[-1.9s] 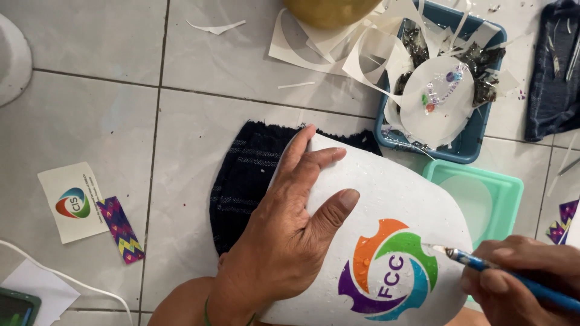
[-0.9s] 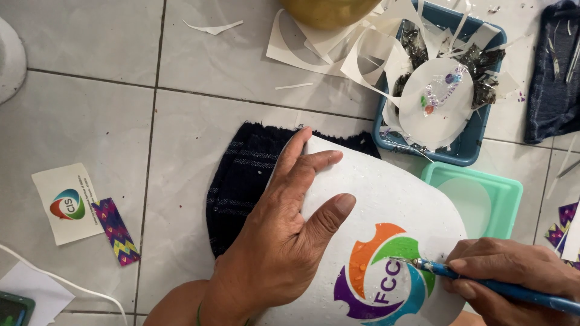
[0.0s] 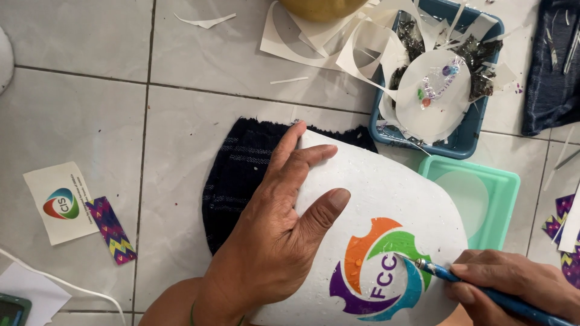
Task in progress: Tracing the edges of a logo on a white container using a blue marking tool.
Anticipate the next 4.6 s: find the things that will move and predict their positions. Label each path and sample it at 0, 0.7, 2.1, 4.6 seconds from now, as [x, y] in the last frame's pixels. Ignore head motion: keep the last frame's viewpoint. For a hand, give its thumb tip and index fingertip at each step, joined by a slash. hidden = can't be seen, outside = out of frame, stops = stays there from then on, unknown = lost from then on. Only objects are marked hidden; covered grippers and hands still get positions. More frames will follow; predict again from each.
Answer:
blue craft knife: [478, 289] [475, 293] [442, 303] [393, 288]
white container with FCC logo: [363, 228] [362, 228] [361, 229] [347, 237]
right hand: [449, 284]/[447, 264] [451, 289]/[449, 268] outside/[451, 303] [402, 325]/[391, 321]

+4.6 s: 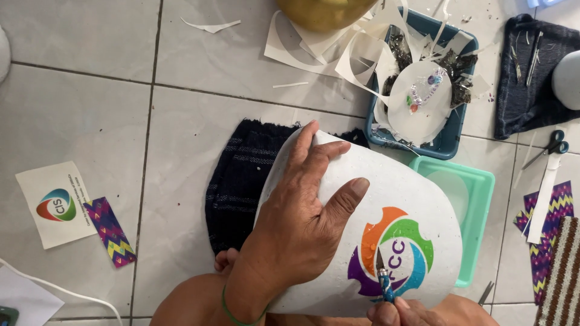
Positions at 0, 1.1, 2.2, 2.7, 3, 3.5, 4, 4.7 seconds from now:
blue craft knife: [385, 283] [384, 288] hidden [393, 305] [395, 310] [399, 313] [403, 312] [411, 312]
right hand: [395, 317]/[384, 314] [392, 310]/[406, 316] unknown

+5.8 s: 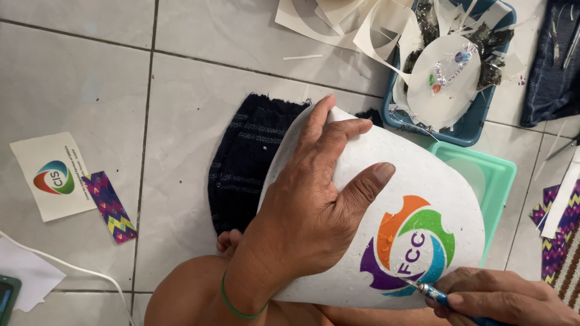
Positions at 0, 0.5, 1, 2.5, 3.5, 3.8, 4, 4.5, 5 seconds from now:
blue craft knife: [444, 300] [447, 298] [455, 298] [499, 284] [503, 272] [504, 266] [504, 262] [504, 245] [515, 251]
right hand: [483, 325]/[446, 301] outside/[444, 296] outside/[451, 288] [477, 298]/[473, 279] [483, 278]/[482, 270] [488, 275]/[485, 267] [483, 275]/[484, 262] [480, 259]/[476, 253] [495, 261]/[504, 260]

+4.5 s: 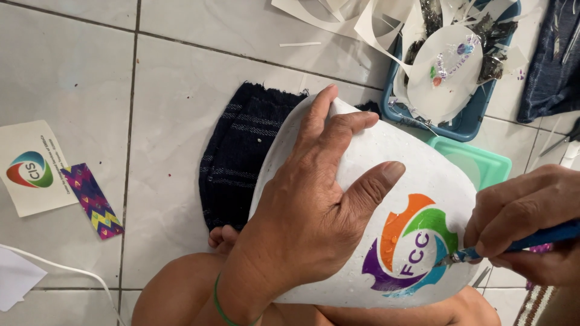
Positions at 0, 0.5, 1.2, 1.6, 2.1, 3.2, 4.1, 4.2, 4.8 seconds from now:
blue craft knife: [512, 245] [524, 251] [490, 280] [487, 280] [486, 278] [480, 286] [467, 287] [463, 286] [444, 288]
white container with FCC logo: [376, 204] [378, 204] [405, 214] [403, 212] [403, 211] [400, 210] stops
right hand: [486, 258]/[482, 252] [504, 261]/[512, 260] [457, 268]/[466, 252] [452, 269]/[464, 252] [453, 269]/[462, 249] [449, 285]/[452, 262] [448, 286]/[464, 267] [445, 288]/[460, 268] [437, 294]/[452, 278]

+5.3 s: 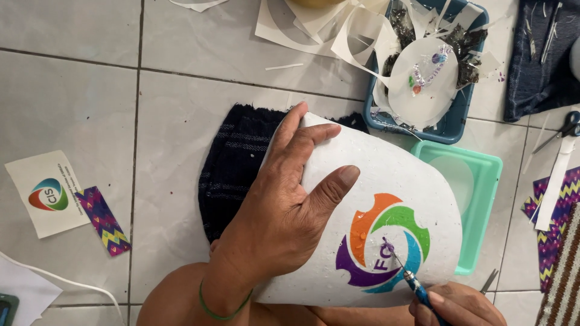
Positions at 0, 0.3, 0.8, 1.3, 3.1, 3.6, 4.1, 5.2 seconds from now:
blue craft knife: [421, 293] [436, 297] [425, 294] [425, 295] [409, 303] [416, 304] [406, 300] [426, 304]
right hand: [439, 281]/[444, 281] [440, 295]/[434, 304] [444, 289]/[440, 296] [433, 300]/[416, 305] [418, 272]/[449, 312] [431, 315]/[406, 325] [415, 308]/[404, 309] [420, 310]/[415, 317]

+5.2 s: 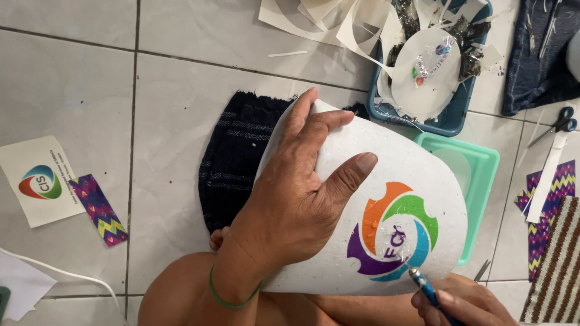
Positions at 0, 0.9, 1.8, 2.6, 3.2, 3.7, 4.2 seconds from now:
blue craft knife: [428, 291] [425, 294] [421, 295] [428, 280] [422, 278] [421, 291] [437, 292]
right hand: [422, 297]/[417, 304] [418, 312]/[434, 285] [419, 303]/[432, 291] [436, 296]/[441, 278] [432, 298]/[434, 281] [428, 294]/[427, 292] [443, 307]/[448, 292]

